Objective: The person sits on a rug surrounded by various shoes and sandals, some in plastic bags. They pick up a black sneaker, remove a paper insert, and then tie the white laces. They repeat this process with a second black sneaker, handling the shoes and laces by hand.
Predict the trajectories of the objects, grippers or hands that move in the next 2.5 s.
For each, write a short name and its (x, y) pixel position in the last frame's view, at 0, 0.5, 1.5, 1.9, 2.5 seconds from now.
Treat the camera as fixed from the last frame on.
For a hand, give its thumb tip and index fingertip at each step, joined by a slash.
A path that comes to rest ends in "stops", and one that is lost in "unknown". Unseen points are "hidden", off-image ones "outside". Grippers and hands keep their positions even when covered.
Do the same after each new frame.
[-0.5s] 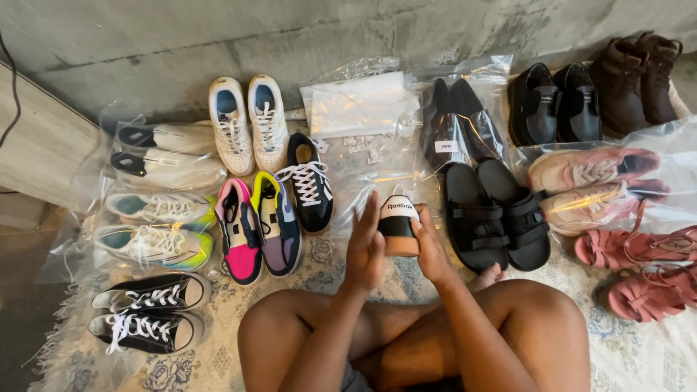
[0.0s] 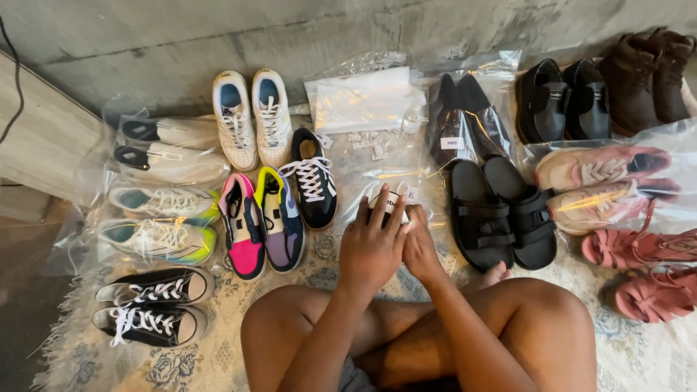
black Reebok sneaker with gum sole: (390, 218) (429, 250) (394, 243) (392, 242) (386, 243)
left hand: (410, 222)/(404, 197) (402, 229)/(381, 236) (385, 226)/(361, 236) (354, 222)/(344, 226) (382, 232)/(361, 233)
right hand: (410, 223)/(390, 215) (383, 233)/(388, 243) (418, 233)/(433, 232) (430, 228)/(433, 235) (393, 239)/(427, 234)

